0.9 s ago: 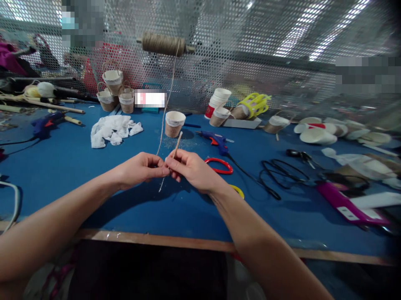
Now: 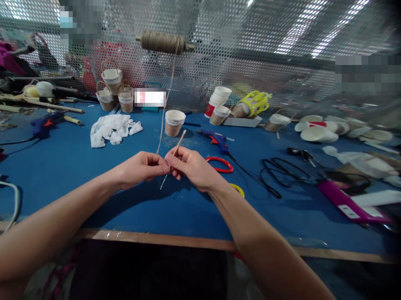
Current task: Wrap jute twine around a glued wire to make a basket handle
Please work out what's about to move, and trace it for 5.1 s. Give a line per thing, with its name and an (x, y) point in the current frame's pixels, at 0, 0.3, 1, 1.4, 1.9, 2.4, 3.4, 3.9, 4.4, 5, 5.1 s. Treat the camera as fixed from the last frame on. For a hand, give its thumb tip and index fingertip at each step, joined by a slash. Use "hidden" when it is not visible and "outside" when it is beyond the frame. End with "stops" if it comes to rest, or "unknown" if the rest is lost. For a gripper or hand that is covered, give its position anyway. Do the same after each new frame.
left hand: (173, 168)/(168, 175) (170, 168)/(163, 174) (169, 168)/(162, 175) (170, 167)/(162, 175) (170, 165)/(160, 173) (171, 165)/(161, 171) stops

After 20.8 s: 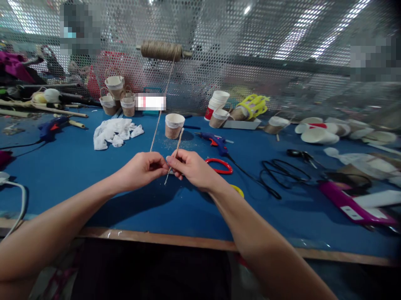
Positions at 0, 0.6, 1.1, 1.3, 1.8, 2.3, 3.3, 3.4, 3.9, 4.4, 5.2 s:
twine-wrapped wire: (175, 155) (174, 154) (175, 153) (175, 154) (195, 196) (182, 170) (176, 151) stops
spool of jute twine: (161, 51) (161, 51) (161, 51) (161, 51) (162, 45) (164, 38) (162, 50) stops
strand of jute twine: (156, 130) (155, 131) (155, 131) (155, 132) (170, 141) (154, 136) (151, 131) stops
left hand: (168, 169)/(164, 173) (170, 173)/(163, 176) (171, 175)/(164, 177) (169, 175)/(163, 176) (189, 225)/(182, 221) (174, 207)/(167, 204) (174, 176)/(169, 178) (173, 174)/(164, 176) (171, 169)/(165, 175) stops
right hand: (166, 157)/(171, 166) (165, 157)/(172, 165) (163, 159)/(169, 167) (160, 161)/(169, 169) (171, 148)/(168, 149) (160, 205)/(158, 218) (166, 164)/(168, 169) (166, 162)/(169, 168) (167, 159)/(171, 165) (164, 162)/(170, 167) (163, 160)/(171, 167)

